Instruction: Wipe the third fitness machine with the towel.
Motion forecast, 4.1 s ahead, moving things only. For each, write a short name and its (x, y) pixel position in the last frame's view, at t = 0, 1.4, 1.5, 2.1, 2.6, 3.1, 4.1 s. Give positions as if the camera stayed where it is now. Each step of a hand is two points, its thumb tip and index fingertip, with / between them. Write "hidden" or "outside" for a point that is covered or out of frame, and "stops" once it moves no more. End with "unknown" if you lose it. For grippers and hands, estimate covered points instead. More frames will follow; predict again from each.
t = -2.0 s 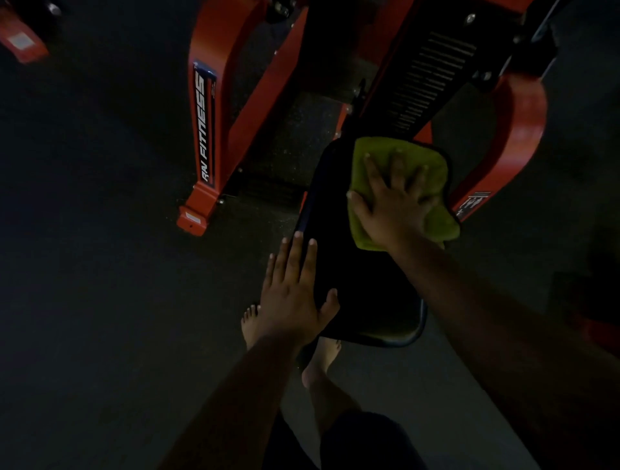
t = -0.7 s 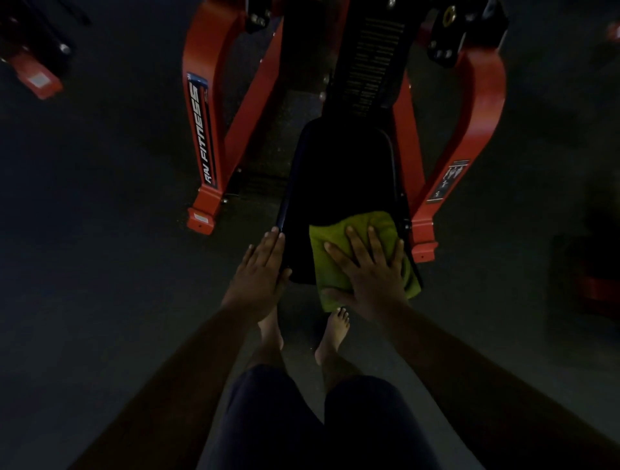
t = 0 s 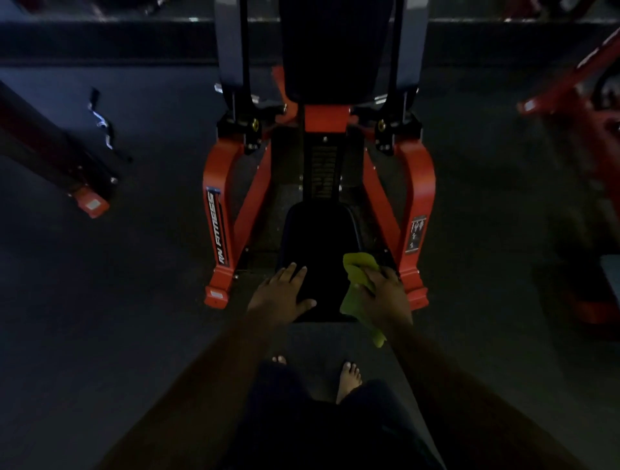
green towel: (362, 291) outside outside outside (327, 75) outside (233, 79)
left hand: (314, 299)/(304, 262) outside outside outside outside outside outside
right hand: (358, 284)/(363, 266) outside outside outside (333, 46)/(368, 65) outside (236, 65)/(254, 58)

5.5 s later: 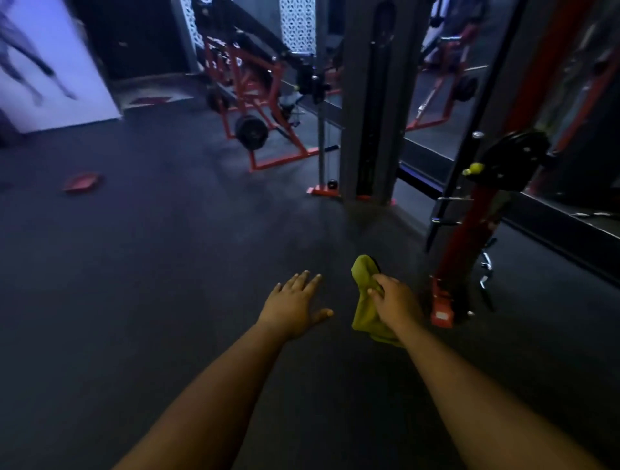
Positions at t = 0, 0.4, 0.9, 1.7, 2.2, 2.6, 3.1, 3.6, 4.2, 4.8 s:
green towel: (369, 302) (308, 234) (273, 174) (257, 130) (257, 106) (263, 92) (281, 82) (313, 74) (353, 62) (358, 65)
left hand: (331, 308)/(317, 269) (274, 230)/(261, 205) (248, 167)/(237, 150) (238, 120)/(234, 109) (242, 102)/(239, 94) (248, 87)/(247, 81) (272, 76)/(273, 71) (304, 69)/(308, 64) (344, 58)/(348, 54) (347, 63)/(347, 60)
right hand: (372, 289)/(372, 279) (308, 225)/(309, 219) (271, 164)/(272, 161) (257, 122)/(258, 121) (258, 101)/(259, 101) (264, 88)/(266, 88) (283, 79)/(284, 79) (315, 70)/(318, 70) (355, 58)/(358, 58) (359, 62)/(360, 62)

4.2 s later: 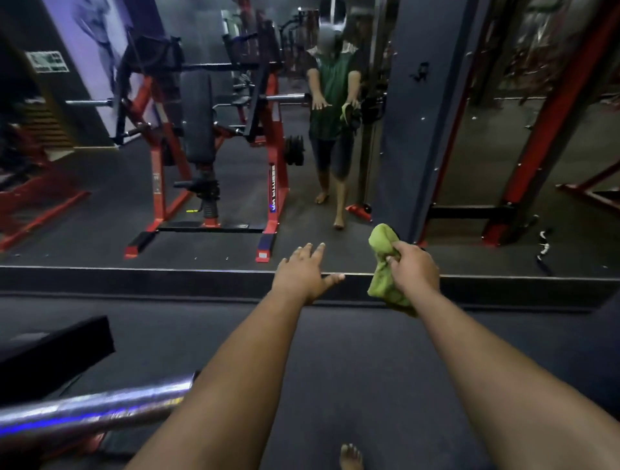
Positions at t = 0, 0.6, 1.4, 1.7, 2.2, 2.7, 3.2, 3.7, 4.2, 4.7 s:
green towel: (386, 268) (277, 224) (143, 207) (101, 213) (15, 255) outside outside outside outside outside
left hand: (341, 271)/(320, 239) (252, 237)/(229, 225) (131, 222)/(98, 224) (96, 226)/(58, 235) (20, 264)/outside outside outside/(0, 349) (10, 375)/(12, 397) stops
right hand: (391, 254)/(391, 246) (280, 217)/(277, 213) (142, 199)/(140, 199) (98, 207)/(95, 208) (4, 253)/(2, 251) outside outside outside outside outside

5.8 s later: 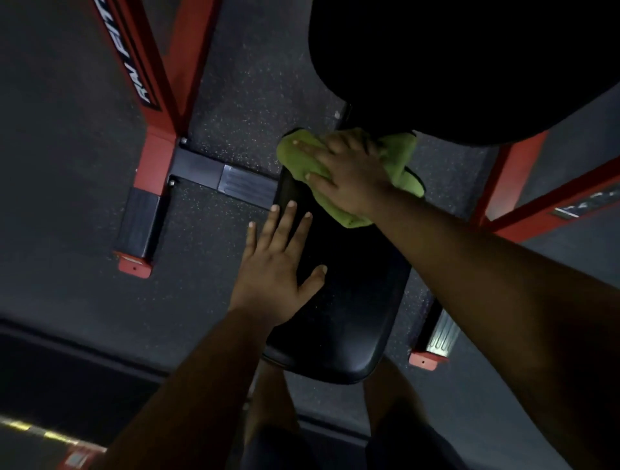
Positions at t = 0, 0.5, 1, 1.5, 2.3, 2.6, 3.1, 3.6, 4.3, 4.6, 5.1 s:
green towel: (349, 174) (381, 197) (380, 243) (328, 226) (307, 313) (365, 323) (380, 281) (390, 229) outside hidden hidden
left hand: (322, 264)/(303, 213) (320, 265)/(304, 212) (308, 267)/(288, 221) (288, 348)/(255, 299) (233, 363)/(206, 317) (297, 321)/(279, 273) (304, 316)/(287, 267) (303, 315)/(288, 267) outside/(271, 455) unknown
right hand: (310, 178)/(306, 146) (340, 197)/(339, 162) (351, 271)/(349, 230) (290, 251)/(291, 205) (271, 339)/(265, 292) (349, 337)/(356, 289) (364, 290)/(385, 257) (384, 230)/(408, 203) outside/(500, 467) unknown

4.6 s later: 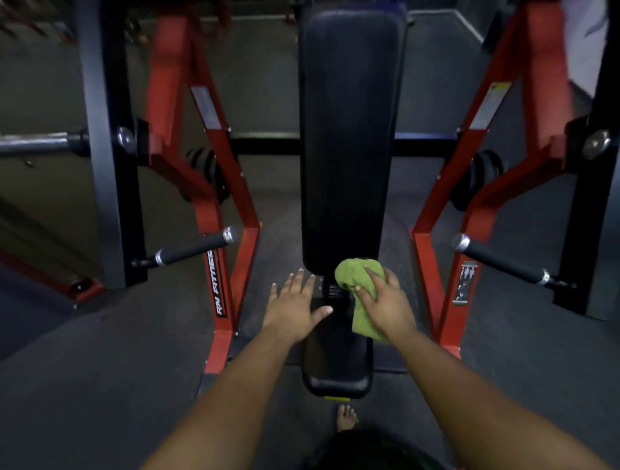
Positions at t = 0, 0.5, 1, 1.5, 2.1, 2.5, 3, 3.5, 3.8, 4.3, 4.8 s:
green towel: (364, 293) (359, 165) (369, 52) (375, 49) (382, 66) (371, 95) (385, 36) (382, 42) (383, 42) (352, 34) (379, 60)
left hand: (330, 304)/(310, 271) (324, 174)/(309, 138) (334, 74)/(332, 33) (346, 64)/(342, 14) (344, 65)/(341, 15) (344, 65)/(341, 16) (344, 64)/(335, 20) (347, 87)/(334, 56) (346, 87)/(329, 56) (342, 116)/(318, 102) (342, 133)/(316, 120)
right hand: (359, 286)/(366, 266) (355, 155)/(366, 135) (375, 38)/(389, 14) (355, 34)/(387, 2) (379, 35)/(403, 11) (363, 83)/(389, 58) (363, 19)/outside (356, 50)/(378, 13) (357, 47)/(369, 9) (320, 48)/(303, 18) (368, 100)/(350, 71)

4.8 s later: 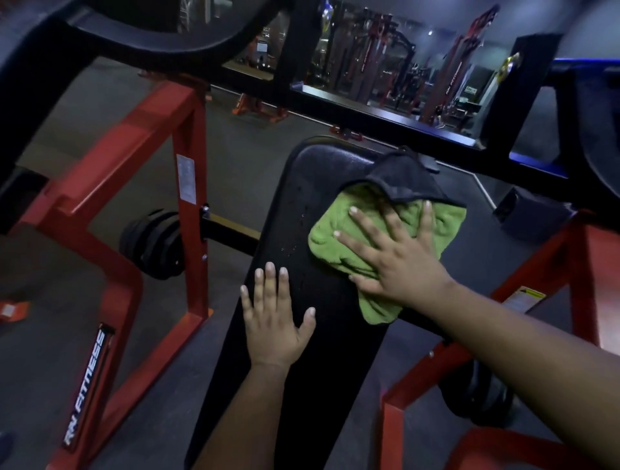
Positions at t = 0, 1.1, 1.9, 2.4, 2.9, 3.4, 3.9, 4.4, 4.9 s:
green towel: (387, 233) (328, 219) (357, 242) (294, 315) (326, 365) (260, 380) (325, 391) (268, 382) (217, 455)
left hand: (306, 302)/(276, 270) (307, 304)/(276, 270) (307, 306)/(276, 269) (280, 397)/(242, 372) (280, 400)/(241, 372) (260, 448)/(225, 424) outside/(221, 449) outside outside
right hand: (356, 277)/(343, 230) (294, 246)/(283, 195) (320, 262)/(308, 204) (286, 347)/(253, 304) (319, 396)/(287, 345) (238, 417)/(215, 369) (314, 451)/(290, 397) (243, 415)/(229, 364) outside/(179, 460)

